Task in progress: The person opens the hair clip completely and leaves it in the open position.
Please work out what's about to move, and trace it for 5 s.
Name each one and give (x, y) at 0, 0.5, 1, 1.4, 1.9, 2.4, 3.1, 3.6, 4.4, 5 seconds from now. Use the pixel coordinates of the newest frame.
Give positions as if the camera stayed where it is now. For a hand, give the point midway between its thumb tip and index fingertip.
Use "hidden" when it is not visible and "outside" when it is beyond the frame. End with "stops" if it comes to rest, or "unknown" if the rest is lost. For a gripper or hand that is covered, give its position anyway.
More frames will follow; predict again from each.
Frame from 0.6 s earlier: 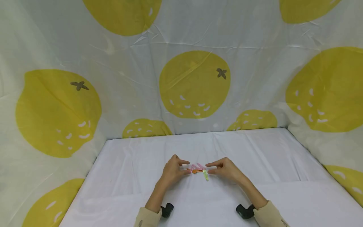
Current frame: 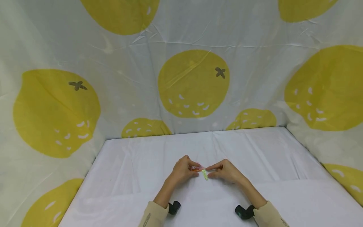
light green hair clip: (205, 175) (205, 175) (204, 174) (203, 174) (203, 174) (203, 175) (201, 170) (198, 157) stops
left hand: (196, 171) (199, 173) (199, 174) (197, 175) (196, 175) (196, 176) (195, 171) (191, 158) stops
right hand: (204, 175) (203, 178) (202, 178) (203, 177) (203, 176) (203, 175) (203, 171) (198, 159) stops

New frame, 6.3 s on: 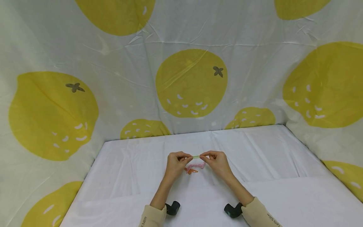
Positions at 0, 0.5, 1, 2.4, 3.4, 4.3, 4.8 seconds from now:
light green hair clip: (196, 157) (196, 157) (197, 157) (196, 147) stops
left hand: (189, 159) (189, 159) (190, 158) (188, 148) (182, 157) (188, 169) (189, 170)
right hand: (197, 157) (197, 157) (198, 158) (197, 148) (206, 152) (202, 163) (202, 163)

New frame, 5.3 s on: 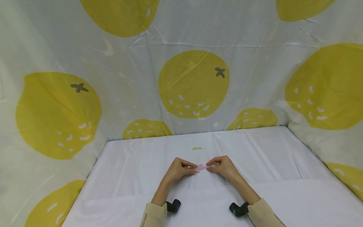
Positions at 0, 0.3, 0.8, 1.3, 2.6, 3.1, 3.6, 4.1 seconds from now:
pink hair clip: (202, 168) (202, 168) (202, 169) (201, 169) (200, 164) (201, 162) stops
left hand: (192, 170) (192, 171) (193, 171) (192, 168) (193, 162) stops
right hand: (204, 168) (203, 169) (203, 169) (201, 169) (200, 166) (201, 163) (201, 161) (201, 160)

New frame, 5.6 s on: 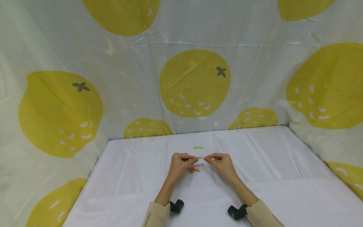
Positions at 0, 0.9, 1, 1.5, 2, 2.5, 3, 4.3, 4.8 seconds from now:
pink hair clip: (201, 158) (199, 156) (198, 155) (199, 151) stops
left hand: (194, 160) (191, 157) (191, 156) (191, 152) (191, 152) (191, 151) (191, 150) (191, 170) (188, 174)
right hand: (201, 159) (200, 157) (199, 156) (200, 152) (200, 153) (200, 152) (200, 151) (198, 169) (199, 171)

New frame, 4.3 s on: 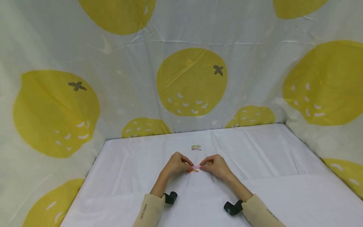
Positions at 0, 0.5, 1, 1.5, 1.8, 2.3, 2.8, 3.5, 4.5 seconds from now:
pink hair clip: (196, 167) (196, 169) (195, 164) (197, 163) (199, 163) (198, 156) stops
left hand: (189, 169) (186, 173) (190, 162) (193, 167) (194, 169) (190, 158) stops
right hand: (196, 167) (197, 169) (195, 169) (194, 163) (196, 160) stops

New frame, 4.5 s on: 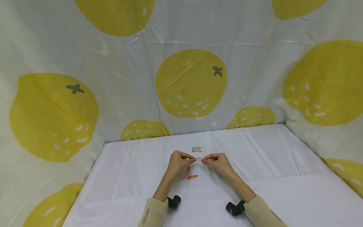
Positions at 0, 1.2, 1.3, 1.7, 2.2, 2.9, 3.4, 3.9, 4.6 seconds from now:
orange hair clip: (193, 177) (193, 177) (193, 177) (193, 177) (193, 176) (194, 174) (195, 168) (195, 165) (197, 162)
left hand: (192, 161) (189, 154) (187, 153) (184, 169) (186, 178) (188, 173) (191, 167) (189, 166) (191, 164)
right hand: (199, 161) (197, 155) (197, 155) (198, 163) (193, 178) (194, 176) (194, 173) (194, 168) (197, 163)

